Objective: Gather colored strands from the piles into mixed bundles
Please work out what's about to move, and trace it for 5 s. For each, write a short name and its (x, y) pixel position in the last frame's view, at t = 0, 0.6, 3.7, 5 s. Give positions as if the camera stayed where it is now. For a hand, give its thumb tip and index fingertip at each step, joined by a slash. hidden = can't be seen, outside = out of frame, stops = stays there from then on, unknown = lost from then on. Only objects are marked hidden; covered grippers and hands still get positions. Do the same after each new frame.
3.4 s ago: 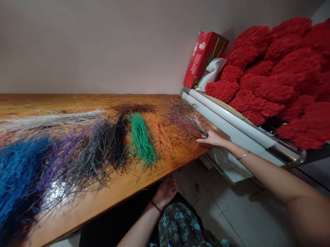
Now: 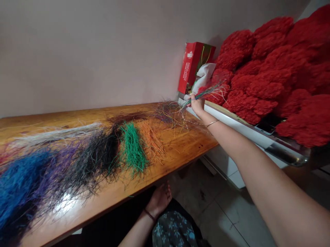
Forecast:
bundle of mixed colored strands: hidden (190, 95) (161, 115) (160, 114)
left hand: (166, 185)/(168, 183) (173, 189)/(176, 189) unknown

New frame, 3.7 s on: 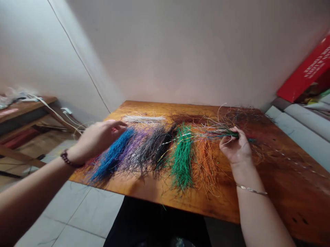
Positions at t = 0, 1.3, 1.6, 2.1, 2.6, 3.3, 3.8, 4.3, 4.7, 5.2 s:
bundle of mixed colored strands: (231, 134) (230, 132) (222, 132) (213, 137) (214, 135) (216, 138) (213, 138) stops
yellow and white striped cord: hidden (130, 166) (182, 232) outside (319, 208) stops
right hand: (233, 128)/(236, 131) (234, 128)/(237, 132) (227, 129)/(229, 132) (217, 131)/(217, 133) (220, 131)/(221, 134) (219, 130)/(221, 135) (216, 131)/(218, 135) (214, 132)/(215, 137) stops

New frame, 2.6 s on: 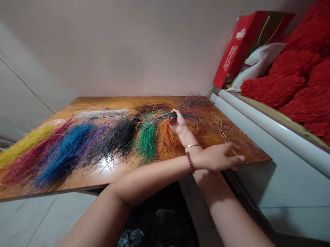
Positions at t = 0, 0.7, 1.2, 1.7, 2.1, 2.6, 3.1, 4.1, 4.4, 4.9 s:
bundle of mixed colored strands: (170, 115) (171, 115) (169, 117) (167, 118) (167, 118) (168, 118) (168, 118) (182, 112) (181, 113) (176, 115)
right hand: (174, 111)/(175, 113) (172, 109)/(173, 112) (170, 110)/(172, 113) (169, 112)/(170, 115) (169, 112)/(170, 115) (169, 112)/(170, 115) (168, 111)/(169, 114) (184, 106)/(186, 109) (183, 106)/(185, 110) (178, 107)/(179, 111)

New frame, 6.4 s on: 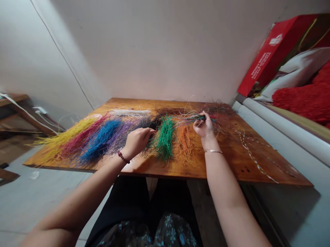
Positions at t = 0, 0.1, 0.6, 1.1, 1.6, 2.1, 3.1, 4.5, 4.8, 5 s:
bundle of mixed colored strands: (199, 118) (199, 119) (194, 122) (193, 122) (194, 121) (202, 120) (193, 122) (200, 120) stops
thin dark strand: hidden hidden hidden hidden hidden hidden hidden (165, 119) (160, 90) (146, 101)
left hand: (153, 132)/(154, 134) (158, 138)/(160, 137) (162, 127)/(162, 125) (175, 131)/(172, 133) (171, 128)/(170, 130) (131, 112)/(134, 114) (171, 131)/(170, 131) (154, 125)/(152, 126) (127, 109)/(130, 112) (128, 112)/(131, 115)
right hand: (202, 112)/(204, 115) (200, 112)/(202, 115) (194, 112)/(196, 118) (193, 112)/(194, 119) (193, 113)/(194, 119) (206, 111)/(207, 116) (194, 111)/(196, 118) (201, 111)/(203, 117) (204, 111)/(205, 116) (205, 112)/(207, 116)

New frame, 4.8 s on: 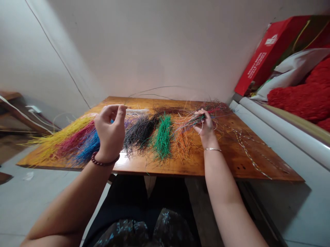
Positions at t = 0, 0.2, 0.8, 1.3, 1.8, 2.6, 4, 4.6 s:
thin dark strand: (157, 88) (144, 100) (147, 119) (149, 131) hidden hidden hidden hidden
left hand: (124, 107)/(128, 110) (126, 110)/(128, 113) (118, 109)/(119, 111) (155, 136)/(152, 140) (152, 129)/(148, 132) (160, 131)/(160, 128) (156, 131)/(154, 134) (182, 146)/(180, 147)

